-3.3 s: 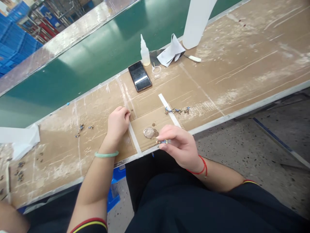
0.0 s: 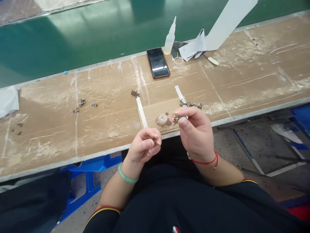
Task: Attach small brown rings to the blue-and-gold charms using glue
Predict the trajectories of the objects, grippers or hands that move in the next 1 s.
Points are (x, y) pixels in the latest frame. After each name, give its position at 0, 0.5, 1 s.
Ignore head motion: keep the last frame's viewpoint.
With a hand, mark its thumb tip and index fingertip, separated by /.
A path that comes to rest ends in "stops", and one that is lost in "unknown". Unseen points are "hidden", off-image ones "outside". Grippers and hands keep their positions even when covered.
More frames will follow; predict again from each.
blue-and-gold charm: (180, 118) (170, 120) (167, 120)
right hand: (178, 120)/(176, 116) (166, 121)/(164, 119) (163, 121)/(161, 121)

